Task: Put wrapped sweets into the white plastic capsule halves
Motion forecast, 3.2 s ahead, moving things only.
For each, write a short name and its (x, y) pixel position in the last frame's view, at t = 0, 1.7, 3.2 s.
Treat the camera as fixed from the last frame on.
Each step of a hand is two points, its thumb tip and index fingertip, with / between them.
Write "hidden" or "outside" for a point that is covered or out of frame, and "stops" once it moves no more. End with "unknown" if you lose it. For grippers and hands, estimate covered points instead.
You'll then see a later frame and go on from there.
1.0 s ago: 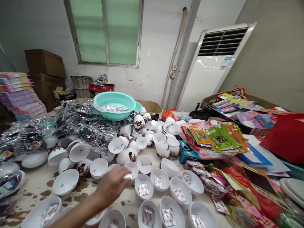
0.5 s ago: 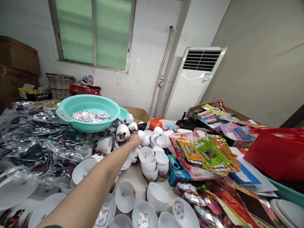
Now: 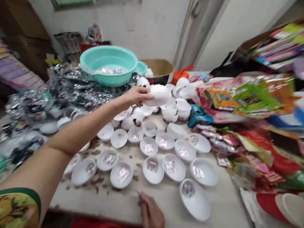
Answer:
white plastic capsule half: (158, 96) outside outside
white plastic capsule half: hidden (103, 194) (94, 206)
handful of wrapped sweets: hidden (149, 213) outside
left hand: (151, 101)/(148, 103) (99, 210)/(100, 198) outside

